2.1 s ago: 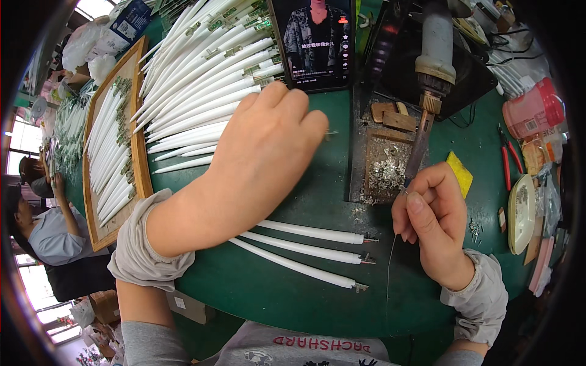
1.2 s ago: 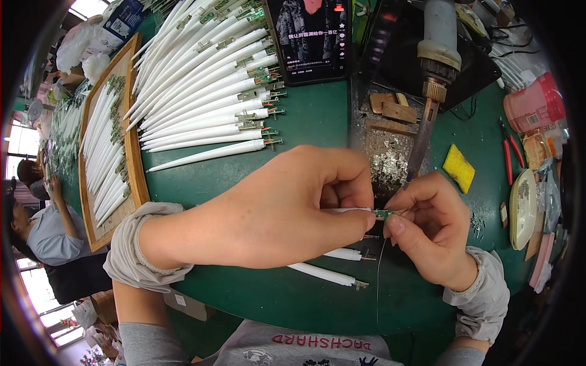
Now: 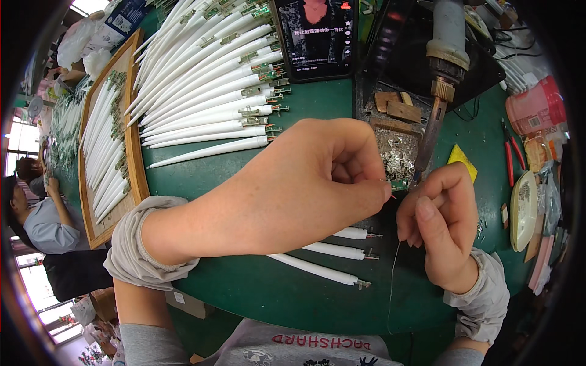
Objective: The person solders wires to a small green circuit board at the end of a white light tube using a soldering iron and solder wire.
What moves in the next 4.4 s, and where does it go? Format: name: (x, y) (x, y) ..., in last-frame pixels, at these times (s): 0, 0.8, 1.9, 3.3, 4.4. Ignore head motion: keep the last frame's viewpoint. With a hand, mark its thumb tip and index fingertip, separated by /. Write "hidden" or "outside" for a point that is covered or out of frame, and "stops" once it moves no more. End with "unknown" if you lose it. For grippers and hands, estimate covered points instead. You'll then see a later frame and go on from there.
white light tube with circuit board: (388, 185) (400, 182) (391, 190) (360, 215) (398, 188)
left hand: (377, 195)/(370, 188) (384, 191)/(379, 182) (376, 197)/(368, 192) (378, 228)/(375, 219) (387, 203)/(381, 192)
right hand: (424, 206)/(420, 193) (420, 199)/(421, 186) (406, 214)/(424, 197) (398, 220)/(407, 207) (423, 201)/(434, 190)

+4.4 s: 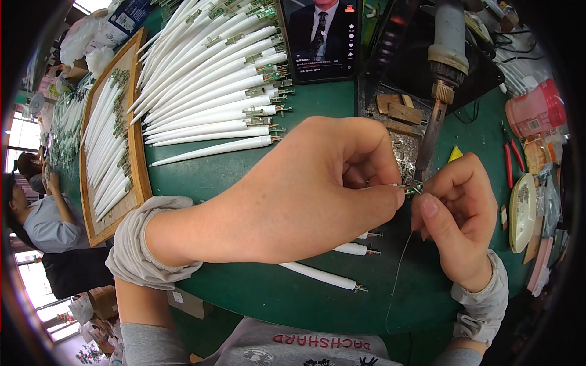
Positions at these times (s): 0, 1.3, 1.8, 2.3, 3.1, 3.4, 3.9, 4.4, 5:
thin solder wire: (402, 256) (402, 256) (380, 257) (380, 255) (394, 254) (392, 255) (396, 254) (393, 263) (396, 259)
white light tube with circuit board: (399, 188) (326, 255) stops
white light tube with circuit board: (213, 150) (213, 150) (208, 184) (347, 205) (398, 182) (402, 183) (392, 189) (396, 200) (383, 198)
left hand: (389, 202)/(382, 192) (312, 238)/(321, 221) (324, 212)/(331, 196) (372, 219)/(367, 209) (385, 195)/(383, 178) (389, 197)/(385, 181) (375, 198)/(375, 186) (383, 208)/(380, 197) (379, 210)/(373, 201)
right hand: (424, 200)/(434, 190) (419, 197)/(429, 188) (386, 224)/(390, 198) (399, 214)/(398, 193) (422, 200)/(428, 186) (425, 201)/(432, 184) (405, 205)/(420, 192) (403, 221)/(408, 207) (407, 204)/(418, 191)

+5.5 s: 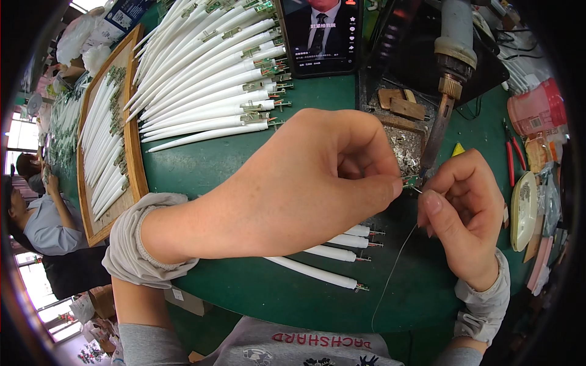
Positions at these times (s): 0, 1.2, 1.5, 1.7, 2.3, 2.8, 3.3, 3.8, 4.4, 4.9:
thin solder wire: (400, 253) (412, 258) (410, 260) (408, 260) (381, 258) (382, 256) (382, 257) (390, 264) stops
white light tube with circuit board: (403, 182) (357, 220) (255, 211) (293, 242) stops
white light tube with circuit board: (207, 135) (207, 135) (207, 135) (207, 135) (213, 187) (358, 207) (352, 206) (393, 210) stops
left hand: (387, 193)/(381, 184) (378, 231)/(380, 222) (349, 250)/(358, 240) (284, 173)/(293, 155) (334, 215)/(353, 196) (374, 220)/(371, 209) (374, 220)/(370, 211) (380, 215)/(371, 209) (377, 215)/(371, 210) (375, 216)/(369, 209)
right hand: (423, 200)/(435, 187) (429, 184)/(435, 179) (424, 188)/(430, 180) (421, 189)/(427, 184) (385, 220)/(390, 194) (396, 217)/(401, 197) (396, 219)/(400, 199) (398, 226)/(412, 206) (396, 222)/(405, 208) (395, 220)/(404, 208)

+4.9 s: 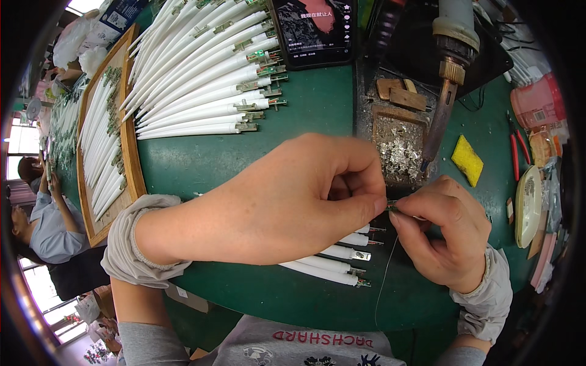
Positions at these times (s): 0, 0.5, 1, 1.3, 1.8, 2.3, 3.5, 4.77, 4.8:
thin solder wire: (388, 265) (385, 270) (392, 270) (396, 273) (401, 259) (398, 254) (392, 262) (394, 251) (394, 252)
white light tube with circuit board: (388, 205) (353, 170) (352, 206) (357, 203) (356, 202) (352, 192) hidden (361, 182) (361, 182)
left hand: (375, 212)/(369, 205) (363, 193)/(365, 177) (368, 221)/(371, 204) (369, 218)/(374, 200) (372, 213)/(372, 201) (374, 197)/(374, 192) unknown
right hand: (396, 216)/(405, 203) (396, 220)/(400, 213) (401, 214)/(406, 206) (408, 224)/(407, 202) (409, 206)/(422, 191) (421, 199)/(428, 181) (409, 208)/(411, 194) (432, 195)/(432, 181) (432, 196)/(432, 181)

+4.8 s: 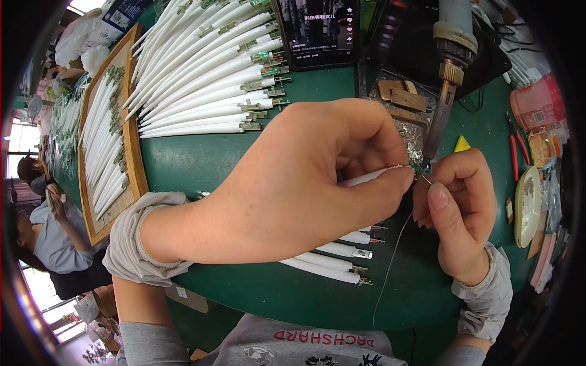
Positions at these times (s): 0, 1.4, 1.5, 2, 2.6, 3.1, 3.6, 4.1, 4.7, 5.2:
thin solder wire: (396, 249) (393, 265) (395, 265) (394, 257) (402, 253) (403, 250) (402, 253) (400, 248) (383, 249) (386, 250)
white light tube with circuit board: (364, 178) (401, 201) (401, 201) (357, 194) (403, 174) (408, 179) (402, 203) (342, 246) stops
white light tube with circuit board: (192, 130) (192, 130) (192, 130) (192, 130) (192, 130) (192, 130) (192, 130) (192, 130) (337, 190) (356, 200)
left hand: (394, 183)/(391, 171) (397, 216)/(392, 201) (396, 213)/(393, 198) (377, 206)/(377, 197) (396, 184)/(386, 179) (402, 186)/(393, 184) (390, 211)/(386, 201) (323, 227)/(335, 211) (334, 203)/(344, 183) (368, 216)/(369, 201)
right hand: (432, 194)/(432, 180) (416, 230)/(418, 207) (415, 230)/(418, 208) (412, 203)/(428, 186) (433, 188)/(438, 173) (439, 188)/(444, 173) (436, 175)/(440, 166) (425, 182)/(430, 173) (395, 219)/(403, 189) (403, 210)/(409, 188)

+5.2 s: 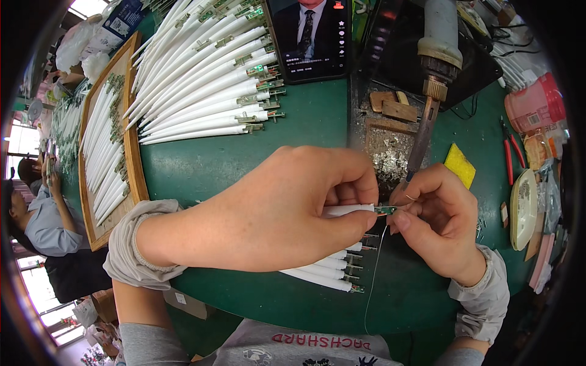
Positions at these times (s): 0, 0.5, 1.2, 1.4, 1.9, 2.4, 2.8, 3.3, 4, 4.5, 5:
thin solder wire: (377, 256) (383, 261) (381, 262) (385, 262) (383, 264) (381, 262) (398, 253) stops
white light tube with circuit board: (343, 210) (347, 203) (348, 196) (348, 201) (352, 198) (228, 200) (344, 196) (348, 190) stops
left hand: (359, 224)/(360, 210) (364, 217)/(365, 201) (362, 210)/(364, 198) (363, 213)/(367, 199) (364, 208)/(366, 194) (354, 203)/(363, 190) (370, 202)/(364, 193) (372, 194)/(367, 188) (375, 195)/(371, 187) stops
right hand: (394, 218)/(399, 197) (399, 215)/(400, 198) (395, 215)/(398, 200) (397, 220)/(399, 200) (395, 218)/(391, 192) (395, 212)/(389, 188) (413, 198)/(424, 186) (423, 199)/(433, 187) (428, 202)/(435, 185) stops

